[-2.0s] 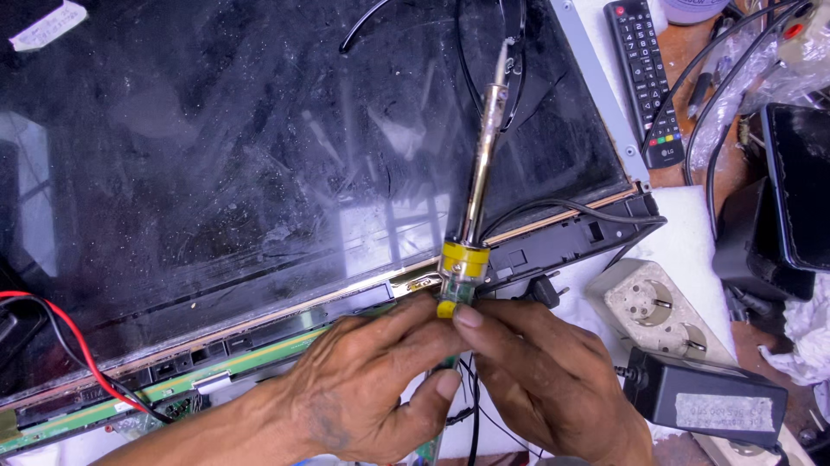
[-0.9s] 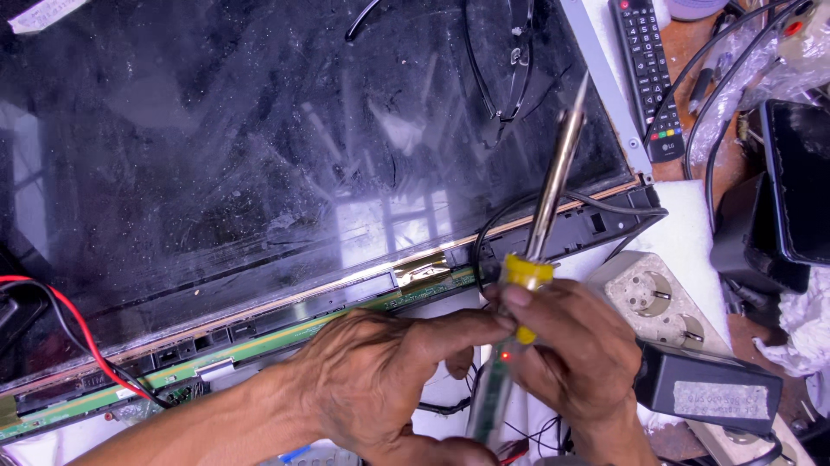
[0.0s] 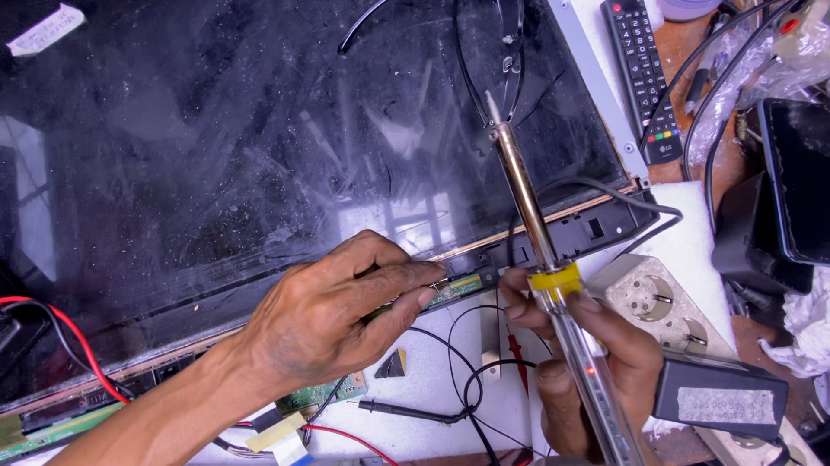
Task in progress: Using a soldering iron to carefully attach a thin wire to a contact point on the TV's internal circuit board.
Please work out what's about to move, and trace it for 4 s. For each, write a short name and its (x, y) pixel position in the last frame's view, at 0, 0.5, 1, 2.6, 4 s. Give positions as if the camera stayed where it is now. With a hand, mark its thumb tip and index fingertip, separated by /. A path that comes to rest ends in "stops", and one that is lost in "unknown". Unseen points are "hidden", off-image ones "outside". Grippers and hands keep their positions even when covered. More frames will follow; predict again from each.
soldering iron with yellow collar and clear handle: (554, 282) (597, 355) (587, 393) (551, 431) (548, 427)
left hand: (424, 295)/(440, 264) (423, 290)/(429, 272) (403, 296)/(424, 282) (412, 298)/(411, 310) (410, 299)/(419, 301)
right hand: (556, 372)/(577, 301) (639, 375)/(620, 361) (603, 458)/(618, 411) (567, 451)/(585, 450) (566, 446)/(578, 444)

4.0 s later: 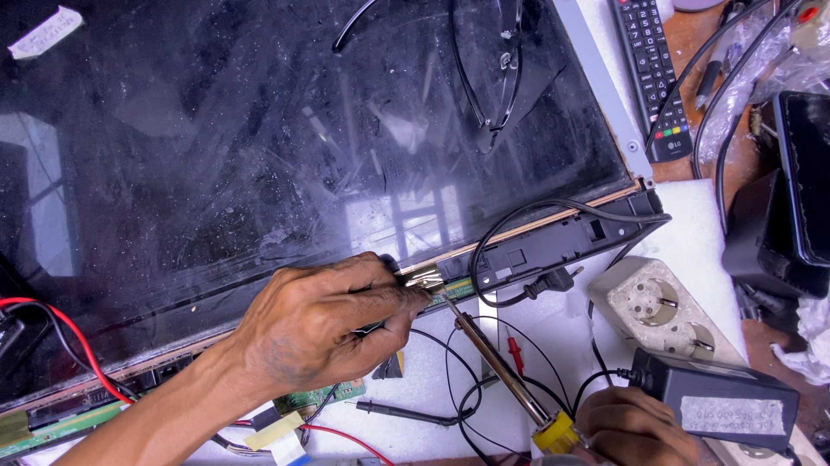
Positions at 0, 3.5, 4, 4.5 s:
left hand: (409, 302)/(418, 305) (411, 311)/(405, 301) (408, 308)/(398, 310) (412, 303)/(401, 306)
right hand: (571, 451)/(584, 450) (610, 408)/(592, 411) (624, 415)/(633, 415) (595, 421)/(582, 425)

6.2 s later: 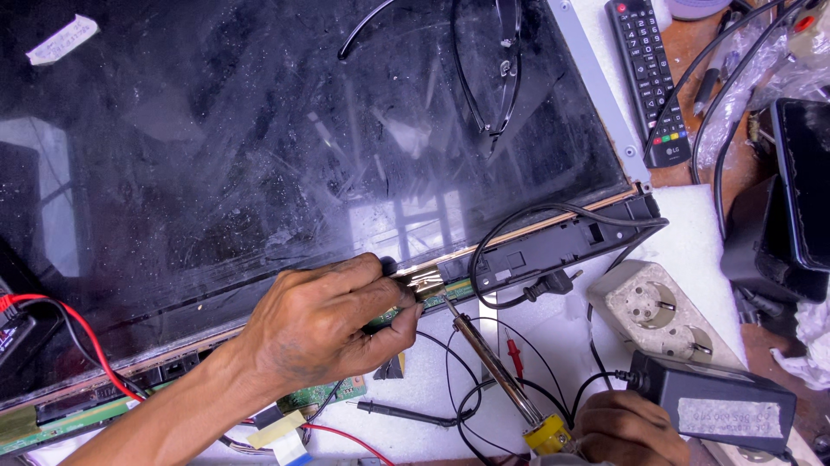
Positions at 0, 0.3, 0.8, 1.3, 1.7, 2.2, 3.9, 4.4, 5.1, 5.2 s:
right hand: (597, 417)/(578, 420) (582, 450)/(570, 442) (576, 449)/(570, 444) (578, 442)/(570, 441) (583, 429)/(572, 436) (578, 442)/(568, 442) (572, 442)/(572, 444) stops

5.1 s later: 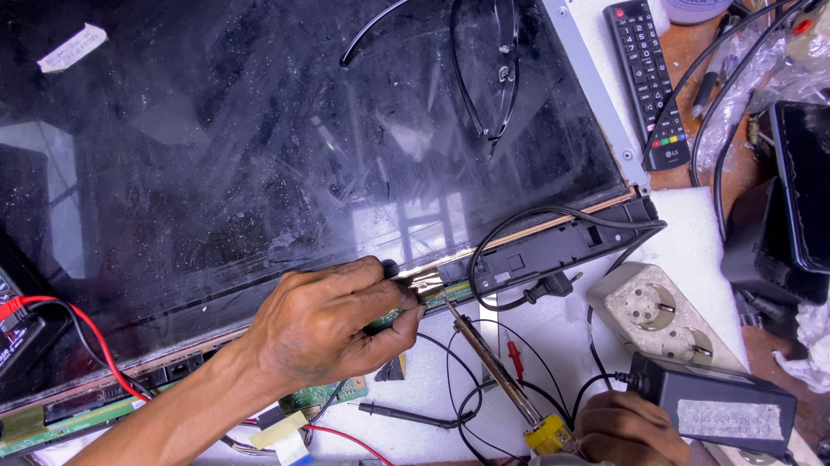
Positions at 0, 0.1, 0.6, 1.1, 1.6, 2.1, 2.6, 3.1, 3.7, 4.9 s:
soldering iron with yellow collar and clear handle: (545, 432) (541, 432) (543, 433) (541, 431) (543, 430) (544, 431) (555, 441) (574, 440) outside (605, 408)
left hand: (411, 304)/(403, 308) (410, 306)/(403, 308) (410, 304)/(399, 310) (411, 305)/(401, 309) (411, 304)/(399, 309) (412, 305)/(400, 310) (414, 303)/(405, 307) (417, 309)/(416, 310) (541, 386)/(528, 376) (388, 327)/(404, 321)
right hand: (577, 451)/(571, 445) (574, 450)/(569, 446) (579, 452)/(572, 444) (576, 451)/(572, 445) (576, 459)/(575, 443) (575, 459)/(576, 444) (646, 415)/(670, 423) outside/(604, 458) outside (626, 455)/(639, 415)

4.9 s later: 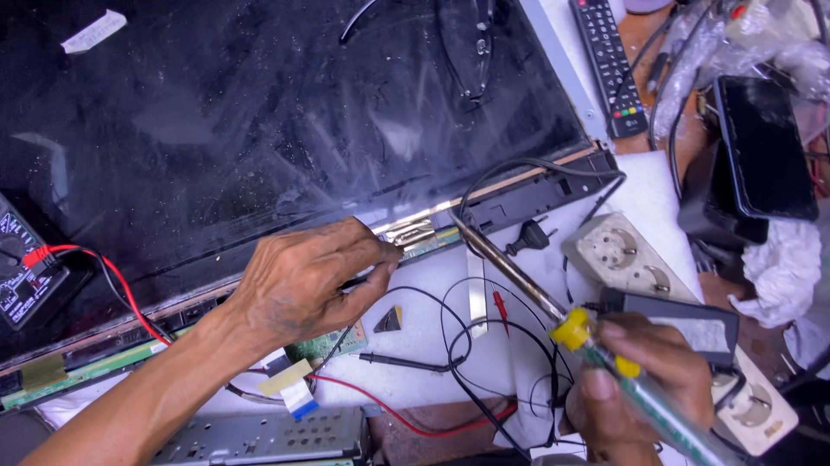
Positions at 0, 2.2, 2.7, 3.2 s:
soldering iron with yellow collar and clear handle: (573, 330) hidden (544, 390) (542, 378)
left hand: (382, 261)/(395, 256) (403, 250)/(404, 239) (403, 252)/(398, 236) (399, 258)/(392, 240)

